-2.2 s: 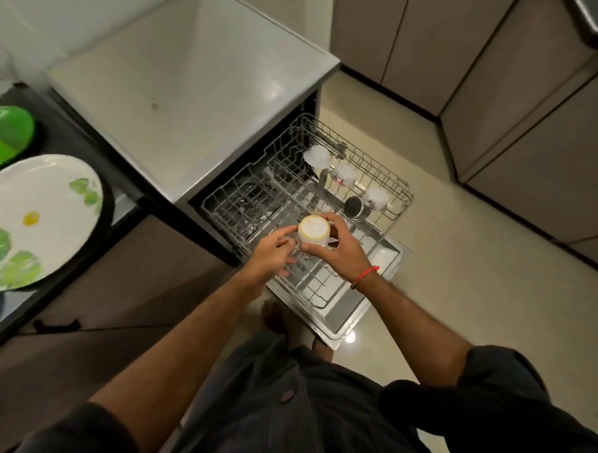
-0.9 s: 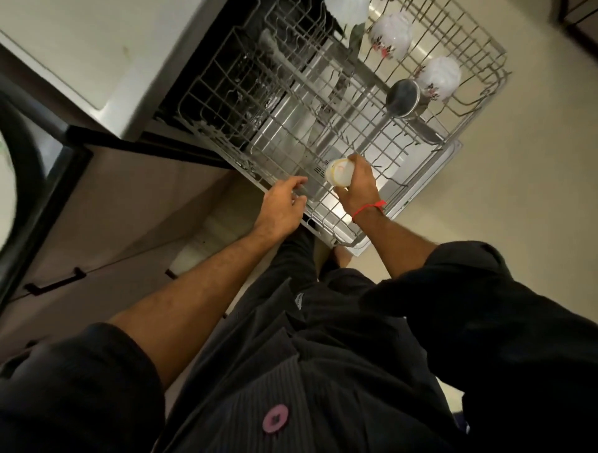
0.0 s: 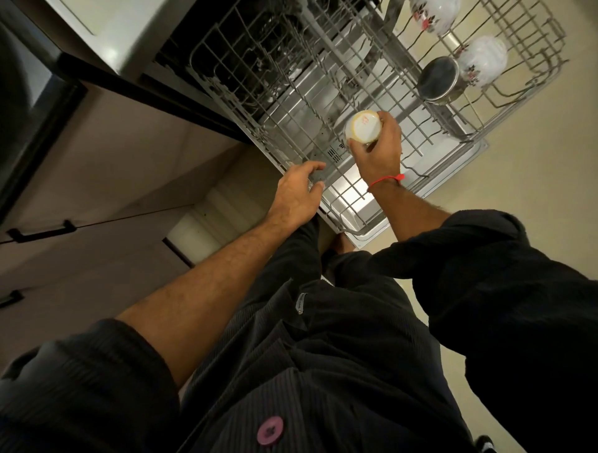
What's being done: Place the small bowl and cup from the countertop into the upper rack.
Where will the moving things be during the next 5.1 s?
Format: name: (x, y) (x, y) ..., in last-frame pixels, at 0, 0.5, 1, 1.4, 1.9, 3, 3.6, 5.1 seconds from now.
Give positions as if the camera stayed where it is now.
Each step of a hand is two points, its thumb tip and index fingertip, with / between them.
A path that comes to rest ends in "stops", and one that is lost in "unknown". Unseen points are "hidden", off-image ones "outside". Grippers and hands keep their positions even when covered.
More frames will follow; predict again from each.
small floral cup with yellow-rimmed base: (364, 128) (353, 126) (347, 132) (346, 123) (359, 125) (368, 144) (377, 153) (347, 115)
left hand: (322, 183)/(323, 164) (313, 163)/(314, 147) (288, 194)/(290, 175) (321, 128)/(328, 113) (352, 115)/(347, 116) (363, 165)/(350, 122) (368, 149)/(367, 144) (341, 120)/(332, 104)
right hand: (352, 143)/(376, 118) (360, 151)/(375, 112) (368, 167)/(366, 152) (354, 140)/(356, 112) (365, 161)/(363, 139) (370, 171)/(387, 136) (372, 174)/(389, 142) (354, 149)/(369, 114)

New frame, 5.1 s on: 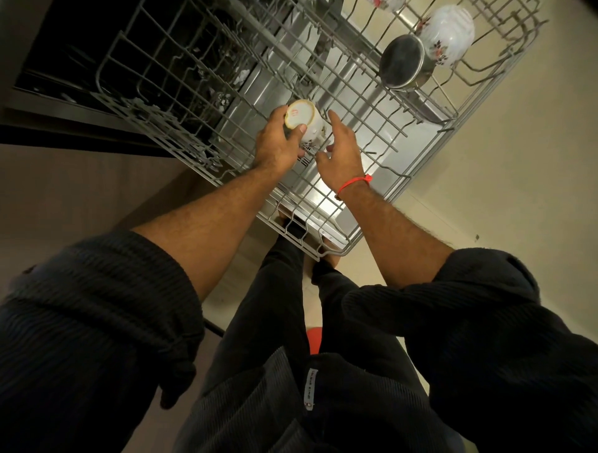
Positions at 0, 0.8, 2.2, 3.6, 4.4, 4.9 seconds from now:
small floral cup with yellow-rimmed base: (305, 120) (293, 106) stops
small steel cup with wire handle: hidden hidden hidden outside outside (188, 153)
left hand: (300, 126)/(286, 107) (291, 117)/(273, 91) outside outside outside (205, 123)/(214, 115)
right hand: (320, 157)/(330, 114) (303, 149)/(317, 103) outside outside outside (357, 136)/(340, 126)

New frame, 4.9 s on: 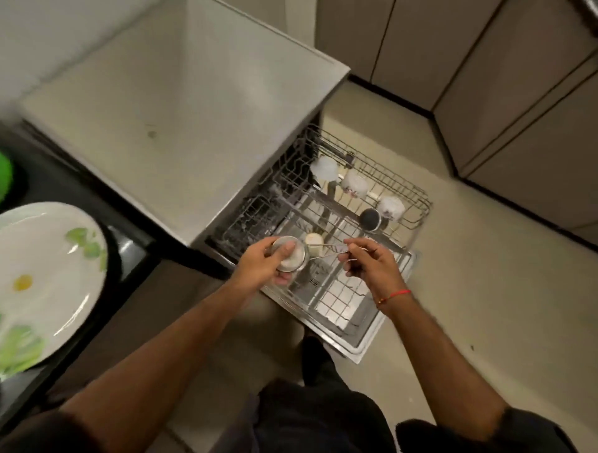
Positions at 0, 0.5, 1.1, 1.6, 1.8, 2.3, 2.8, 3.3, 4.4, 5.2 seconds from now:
small steel cup with wire handle: (289, 254) (329, 197) (327, 192) (328, 198) stops
left hand: (297, 243)/(295, 242) (321, 210)/(308, 200) (308, 220)/(306, 216) (294, 227)/(292, 220) (277, 234)/(277, 224) (67, 333)/(58, 318) outside outside outside outside
right hand: (353, 247)/(345, 245) (361, 225)/(360, 220) (356, 202)/(355, 204) (346, 211)/(342, 207) (323, 206)/(317, 207) (107, 268)/(107, 278) outside outside outside outside

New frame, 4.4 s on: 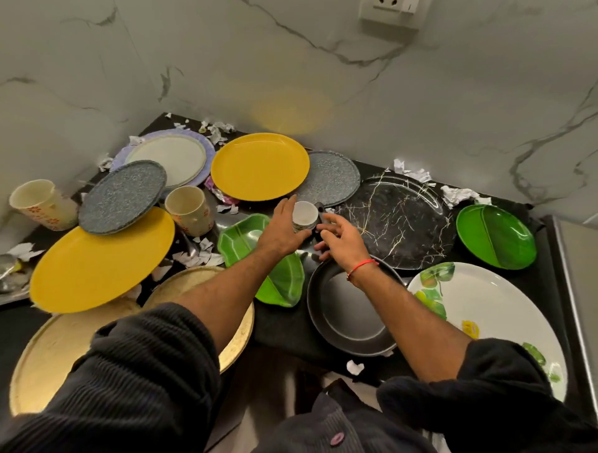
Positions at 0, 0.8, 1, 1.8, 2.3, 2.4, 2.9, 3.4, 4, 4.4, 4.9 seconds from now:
small white cup: (305, 216) (413, 356) outside outside outside outside outside outside outside outside outside
left hand: (310, 231)/(293, 199) (416, 327)/(426, 400) (531, 440)/outside outside outside outside outside outside outside outside outside
right hand: (325, 233)/(323, 217) (408, 384)/(419, 340) outside outside outside outside outside outside outside outside outside

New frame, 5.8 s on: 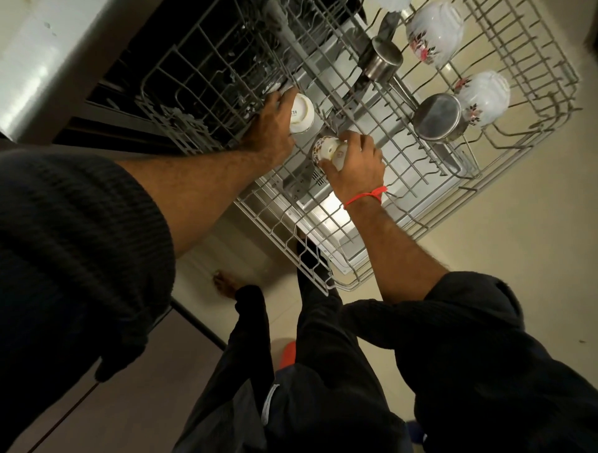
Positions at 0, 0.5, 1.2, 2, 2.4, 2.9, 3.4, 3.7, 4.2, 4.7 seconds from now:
small floral cup with yellow-rimmed base: (329, 152) (317, 135) (317, 137) (313, 130) stops
cream mug with red flowers: hidden hidden hidden outside outside outside outside outside hidden (167, 302)
left hand: (287, 143)/(295, 92) (288, 145)/(294, 88) (266, 150)/(257, 79) outside outside outside outside outside unknown
right hand: (323, 163)/(344, 137) (306, 150)/(316, 118) (306, 142)/(319, 105) outside outside outside outside outside unknown

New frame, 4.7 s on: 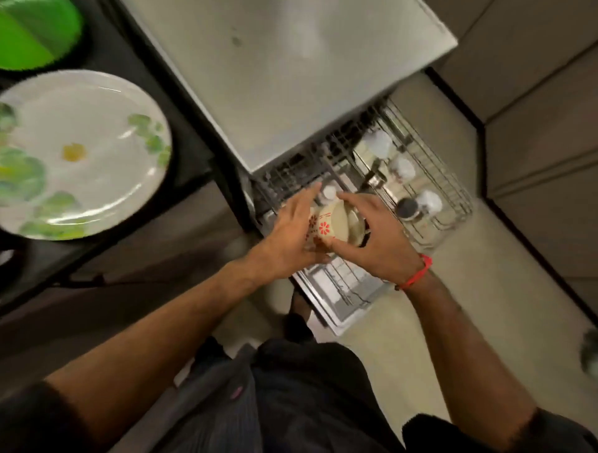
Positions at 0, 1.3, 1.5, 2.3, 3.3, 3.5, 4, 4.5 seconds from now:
cream mug with red flowers: (335, 225) (336, 255) stops
left hand: (331, 259)/(314, 185) (328, 250)/(324, 225) (316, 254)/(313, 228) outside outside outside outside outside
right hand: (328, 242)/(340, 194) (332, 269)/(338, 239) (344, 250)/(343, 229) (0, 292)/outside outside outside outside outside

